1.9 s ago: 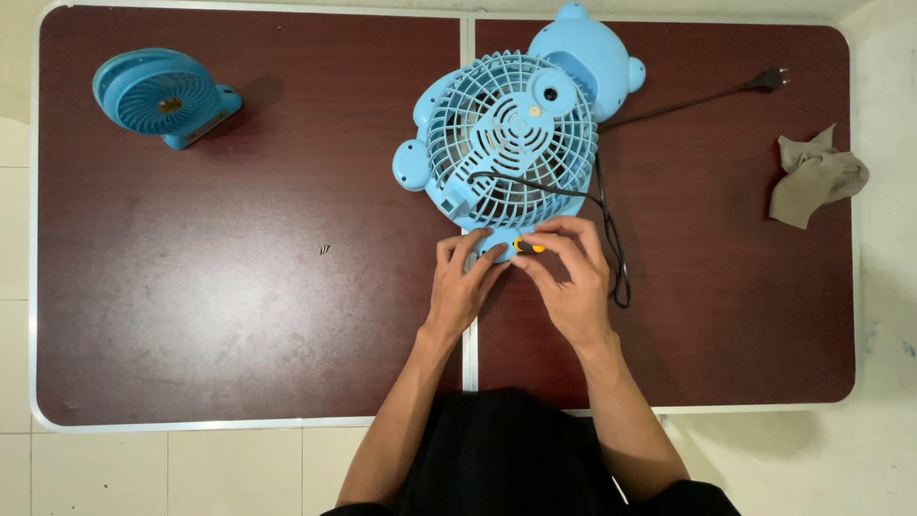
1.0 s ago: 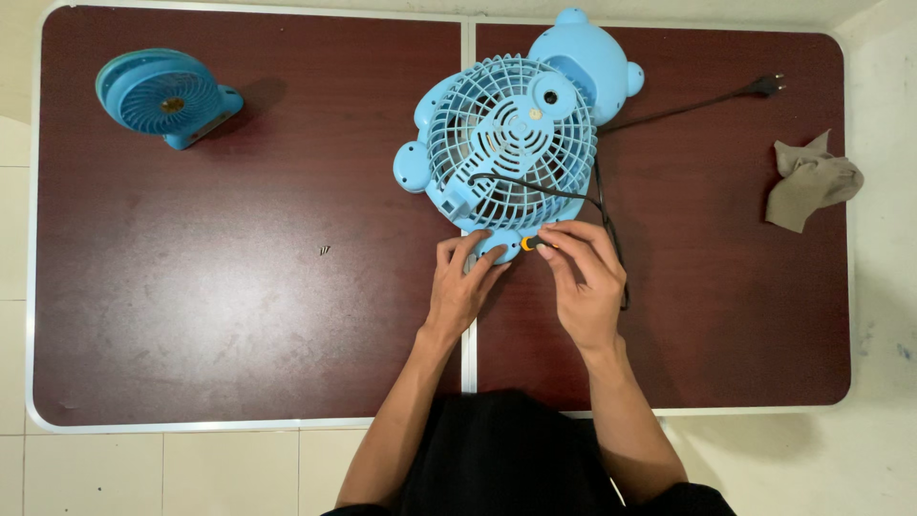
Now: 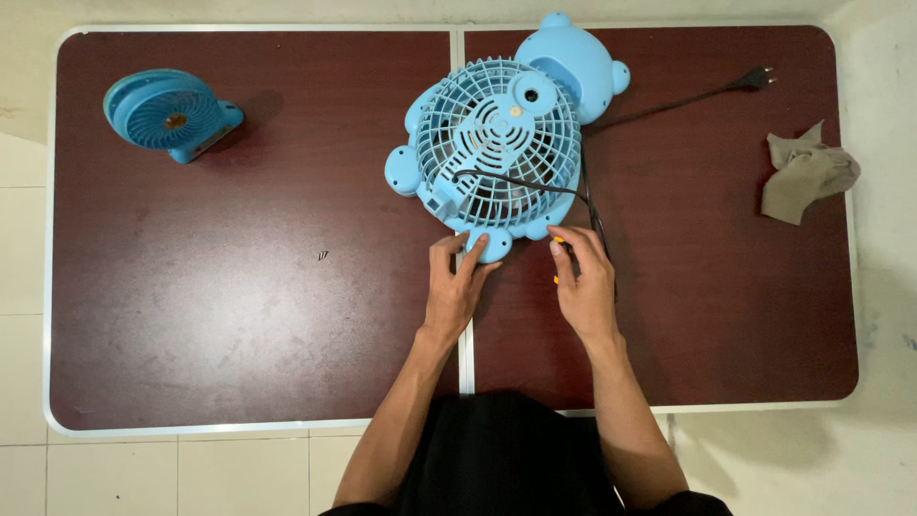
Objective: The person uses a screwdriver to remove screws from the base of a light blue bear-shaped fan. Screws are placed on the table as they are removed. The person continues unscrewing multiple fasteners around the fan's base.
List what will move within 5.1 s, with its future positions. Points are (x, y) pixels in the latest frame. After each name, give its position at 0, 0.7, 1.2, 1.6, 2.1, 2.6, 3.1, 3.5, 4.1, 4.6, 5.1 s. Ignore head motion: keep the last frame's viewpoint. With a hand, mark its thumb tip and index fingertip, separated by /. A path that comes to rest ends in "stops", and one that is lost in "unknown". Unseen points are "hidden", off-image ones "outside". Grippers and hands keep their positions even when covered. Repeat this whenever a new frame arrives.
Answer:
yellow and black screwdriver: (557, 262) (580, 238) (550, 246) (554, 221) (538, 220) (531, 221) (519, 226) (517, 226) (515, 225) (514, 234) (517, 224)
left hand: (497, 266)/(488, 234) (446, 253)/(446, 233) (455, 258)/(445, 240) (488, 258)/(492, 237) (483, 259)/(499, 236) (481, 260)/(501, 237) (481, 260)/(500, 237) (480, 261)/(500, 236) (480, 261)/(499, 238) (482, 262)/(500, 238) (488, 261)/(492, 247)
right hand: (553, 243)/(549, 225) (580, 231)/(576, 203) (548, 242)/(554, 218) (563, 223)/(574, 202) (542, 223)/(553, 201) (530, 226)/(542, 203) (515, 233)/(524, 217) (515, 231)/(519, 215) (517, 230)/(514, 213) (509, 237)/(509, 222) (522, 229)/(518, 205)

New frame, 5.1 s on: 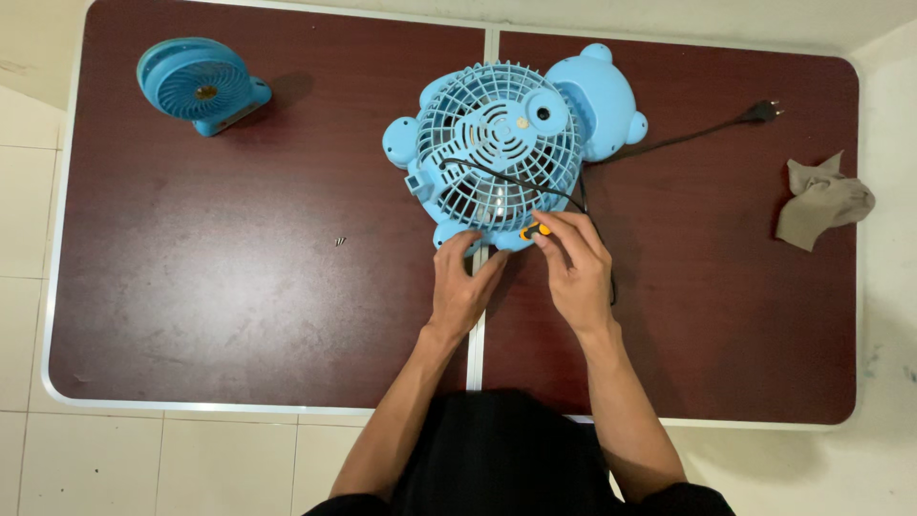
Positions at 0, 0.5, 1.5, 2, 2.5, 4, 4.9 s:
left hand: (499, 266)/(504, 252) (497, 260)/(503, 249) (491, 245)/(510, 234) (505, 250)/(506, 236) stops
right hand: (538, 236)/(535, 212) (531, 238)/(536, 216) (534, 233)/(525, 218) (521, 245)/(526, 227) (524, 242)/(531, 228) (558, 228)/(553, 213) (523, 238)/(522, 231)

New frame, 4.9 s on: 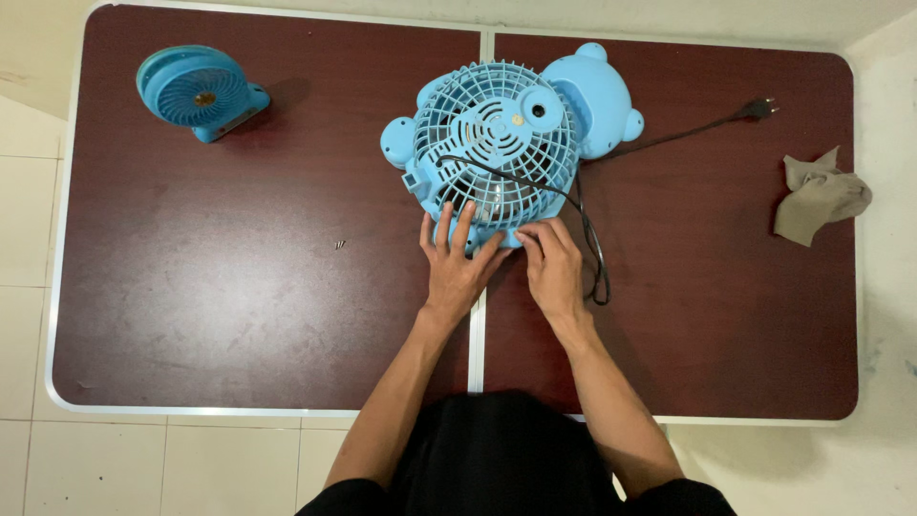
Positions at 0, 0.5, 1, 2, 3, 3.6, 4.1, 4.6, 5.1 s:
yellow and black screwdriver: hidden hidden hidden (562, 297) (583, 255) (571, 252) (594, 247) (671, 228) (623, 167)
left hand: (507, 250)/(503, 234) (508, 250)/(505, 235) (505, 245)/(502, 230) (532, 270)/(528, 251) (523, 278)/(533, 266) (516, 263)/(514, 252) (554, 246)/(546, 235) (582, 224)/(559, 198) (564, 240)/(552, 186)
right hand: (523, 235)/(522, 229) (528, 235)/(526, 227) (522, 232)/(525, 225) (545, 260)/(538, 252) (624, 241)/(624, 231) (591, 238)/(594, 211) (618, 242)/(606, 220) (696, 203)/(689, 202) (595, 163)/(597, 144)

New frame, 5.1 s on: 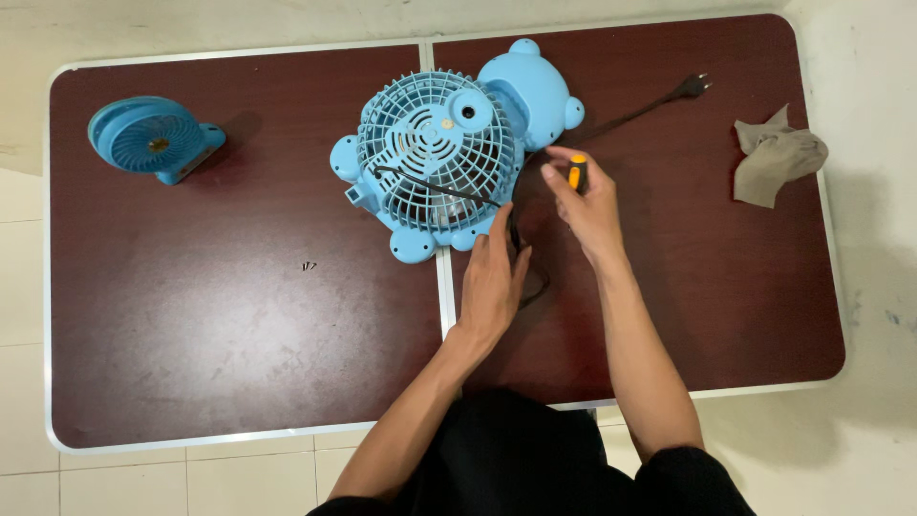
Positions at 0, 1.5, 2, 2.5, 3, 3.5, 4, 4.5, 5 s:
yellow and black screwdriver: (576, 173) (569, 120) (595, 156) (590, 215) (499, 262) (490, 273) (504, 269) stops
left hand: (527, 253)/(504, 203) (436, 249)/(392, 226) (421, 220)/(389, 189) (392, 202)/(369, 168) (429, 257)/(400, 226) (447, 261)/(450, 243) (440, 264)/(441, 249) (389, 277)/(357, 256) (396, 258)/(344, 234)
right hand: (547, 174)/(548, 155) (540, 119)/(560, 87) (568, 149)/(596, 123) (568, 207)/(597, 177) (478, 259)/(482, 239) (472, 273)/(482, 256) (485, 270)/(492, 254) stops

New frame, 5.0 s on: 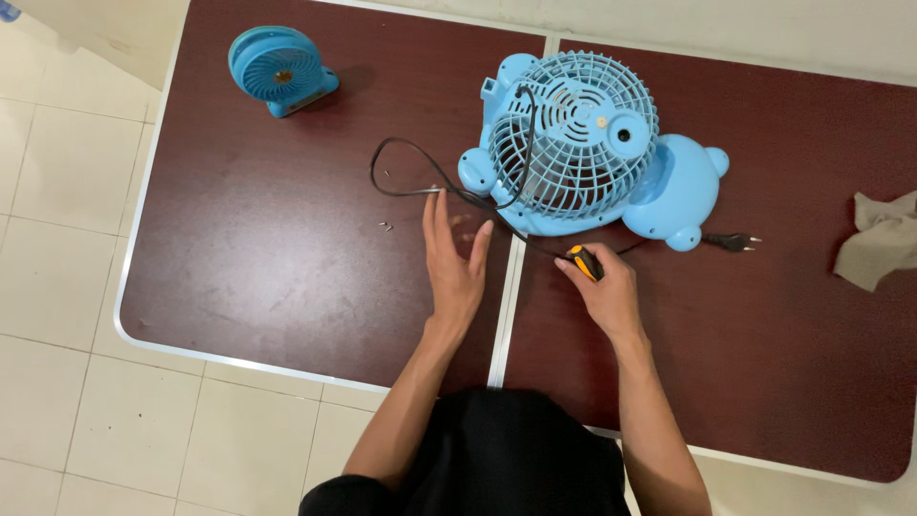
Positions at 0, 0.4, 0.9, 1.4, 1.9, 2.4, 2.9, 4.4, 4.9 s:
light blue bear-shaped fan: (585, 145) (585, 145) (585, 145) (585, 145) (592, 149) (586, 158) (579, 164) stops
yellow and black screwdriver: (586, 264) (562, 263) (577, 264) (635, 245) (674, 237) (660, 276) (646, 244) (599, 239) (599, 239)
left hand: (488, 227)/(443, 191) (471, 196)/(438, 164) (461, 199)/(456, 180) (516, 231)/(520, 216) (574, 232)/(588, 190) (563, 246)/(572, 203) (547, 262)/(562, 247) (536, 264)/(560, 250) (535, 263)/(560, 249)
right hand: (560, 262)/(577, 254) (540, 264)/(552, 249) (554, 263)/(563, 246) (634, 234)/(647, 219) (677, 209)/(705, 185) (667, 250)/(692, 230) (638, 245)/(657, 222) (587, 247)/(601, 224) (595, 245)/(602, 220)

